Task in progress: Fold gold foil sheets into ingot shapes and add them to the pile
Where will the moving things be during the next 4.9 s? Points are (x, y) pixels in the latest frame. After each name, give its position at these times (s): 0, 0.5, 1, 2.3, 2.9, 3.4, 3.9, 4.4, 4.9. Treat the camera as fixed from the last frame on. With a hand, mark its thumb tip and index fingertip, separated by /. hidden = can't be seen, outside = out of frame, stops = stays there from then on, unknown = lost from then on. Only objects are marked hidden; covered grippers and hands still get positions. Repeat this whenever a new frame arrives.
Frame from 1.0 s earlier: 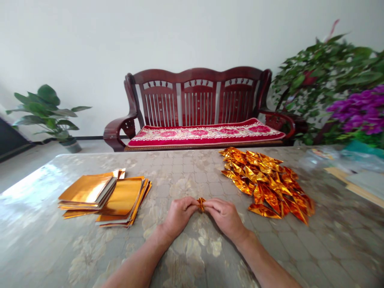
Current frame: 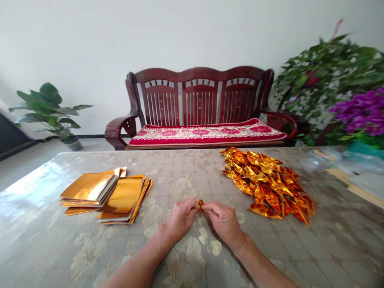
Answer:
folded gold foil ingot: (200, 206) (200, 206) (199, 199) (201, 199) (201, 202) (200, 204) (199, 199) (199, 199) (201, 195)
left hand: (196, 207)/(197, 214) (196, 208)/(196, 217) (193, 200)/(195, 203) (195, 200)/(199, 202) (196, 204)/(199, 206) (195, 206)/(198, 210) (189, 199)/(193, 200) stops
right hand: (207, 208)/(200, 211) (207, 208)/(199, 211) (210, 202)/(201, 203) (210, 201)/(203, 202) (207, 204)/(199, 205) (205, 206)/(197, 207) (210, 202)/(201, 203) (210, 202)/(202, 203) (216, 201)/(206, 200)

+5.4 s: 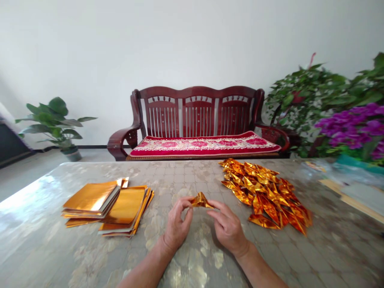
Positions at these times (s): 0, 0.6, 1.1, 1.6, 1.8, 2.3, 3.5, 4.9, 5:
folded gold foil ingot: (200, 201) (198, 201) (199, 201) (199, 201) (199, 201) (199, 202) (203, 207) (200, 215) (201, 211)
left hand: (190, 208)/(192, 209) (188, 205)/(190, 204) (188, 206)/(190, 201) (188, 205)/(192, 203) (189, 205)/(193, 205) (189, 205)/(193, 206) (195, 209)/(201, 207) (198, 214)/(203, 217) (198, 212)/(202, 214)
right hand: (218, 215)/(205, 213) (215, 217)/(202, 216) (215, 217)/(203, 216) (214, 216)/(203, 215) (214, 216)/(203, 215) (215, 216)/(204, 215) (213, 209)/(207, 208) (207, 215)/(201, 218) (208, 214)/(202, 215)

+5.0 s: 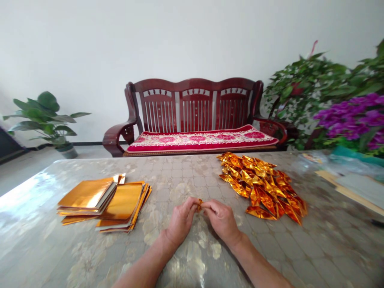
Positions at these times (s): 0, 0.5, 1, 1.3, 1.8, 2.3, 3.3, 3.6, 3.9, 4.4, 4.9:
folded gold foil ingot: (199, 205) (201, 201) (205, 194) (240, 188) (277, 188) hidden hidden hidden hidden hidden hidden
gold foil sheet with white back: (122, 202) (122, 202) (122, 202) (122, 202) (122, 202) (122, 202) (122, 202) (131, 194) (132, 195) (169, 199) (200, 200)
left hand: (196, 206)/(200, 207) (191, 202)/(195, 204) (190, 202)/(189, 188) (188, 201)/(189, 188) (189, 201)/(193, 196) (192, 202)/(196, 202) (154, 194)/(157, 190) (134, 202)/(127, 197) (130, 200)/(126, 197) (170, 203)/(169, 205) (183, 199)/(180, 181)
right hand: (206, 207)/(200, 209) (212, 203)/(205, 204) (217, 198)/(213, 198) (241, 185)/(239, 185) (277, 183)/(275, 182) (279, 184)/(274, 180) (216, 204)/(207, 202) (217, 202)/(208, 201) (217, 202)/(208, 202) (210, 200)/(206, 194) (214, 199)/(210, 195)

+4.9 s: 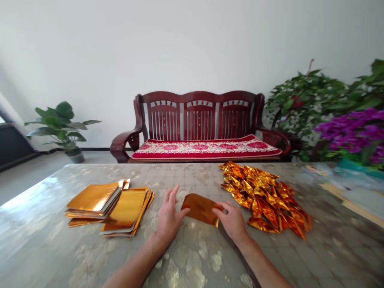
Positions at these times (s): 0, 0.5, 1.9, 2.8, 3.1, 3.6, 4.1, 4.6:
gold foil sheet with white back: (201, 209) (200, 219) (200, 214) stops
left hand: (184, 206)/(182, 188) (182, 215)/(194, 214) (188, 211)/(183, 217) (187, 207)/(184, 215) (186, 207)/(184, 215) (185, 209)/(186, 204) (197, 225)/(200, 214) (198, 236)/(200, 213)
right hand: (215, 209)/(211, 204) (218, 217)/(208, 220) (215, 209)/(217, 214) (214, 208)/(217, 212) (215, 207)/(218, 212) (214, 208)/(218, 211) (215, 207)/(214, 205) (194, 235)/(194, 212)

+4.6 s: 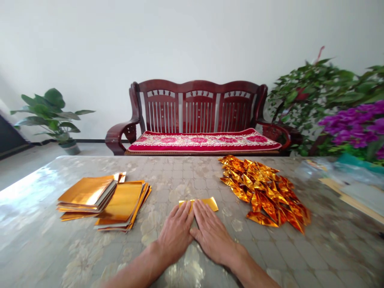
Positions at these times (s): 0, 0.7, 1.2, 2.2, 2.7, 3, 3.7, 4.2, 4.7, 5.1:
gold foil sheet with white back: (199, 205) (198, 206) (189, 186) (199, 200) (198, 200) (189, 202) (193, 209) (197, 206) (197, 206) (197, 203)
left hand: (195, 229)/(198, 207) (178, 209)/(179, 196) (189, 195)/(189, 196) (192, 216)/(194, 217) (191, 216)/(191, 216) (180, 198)/(176, 187) (189, 212)/(193, 205) (182, 217)/(195, 212) (188, 221)/(193, 219) (189, 215)/(189, 220)
right hand: (192, 229)/(192, 205) (214, 205)/(214, 195) (214, 205)/(216, 187) (201, 216)/(199, 216) (207, 215)/(202, 215) (207, 217)/(197, 215) (210, 212)/(207, 197) (212, 217)/(202, 217) (208, 222)/(204, 222) (206, 216)/(208, 222)

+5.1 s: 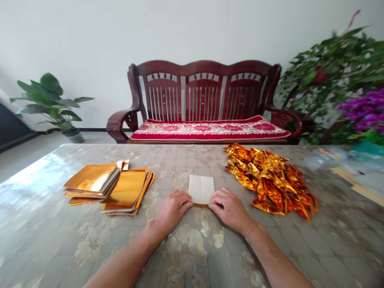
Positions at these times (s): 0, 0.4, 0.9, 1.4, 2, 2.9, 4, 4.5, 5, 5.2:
gold foil sheet with white back: (201, 190) (200, 190) (200, 190) (199, 189) (198, 189) (197, 188) (197, 186) (192, 186) (202, 192) (201, 191)
left hand: (193, 202)/(193, 207) (191, 200)/(189, 206) (190, 200)/(187, 207) (189, 199)/(189, 205) (189, 200)/(188, 203) (195, 215)/(201, 208) (193, 212)/(198, 208) (197, 203)/(202, 203) (197, 206)/(200, 203) (198, 207)/(198, 207)
right hand: (211, 203)/(213, 209) (211, 200)/(215, 207) (210, 201)/(217, 208) (209, 199)/(216, 205) (208, 197)/(215, 202) (205, 199)/(209, 186) (213, 197)/(215, 202) (209, 203)/(206, 198) (211, 202)/(209, 204) (209, 204)/(203, 199)

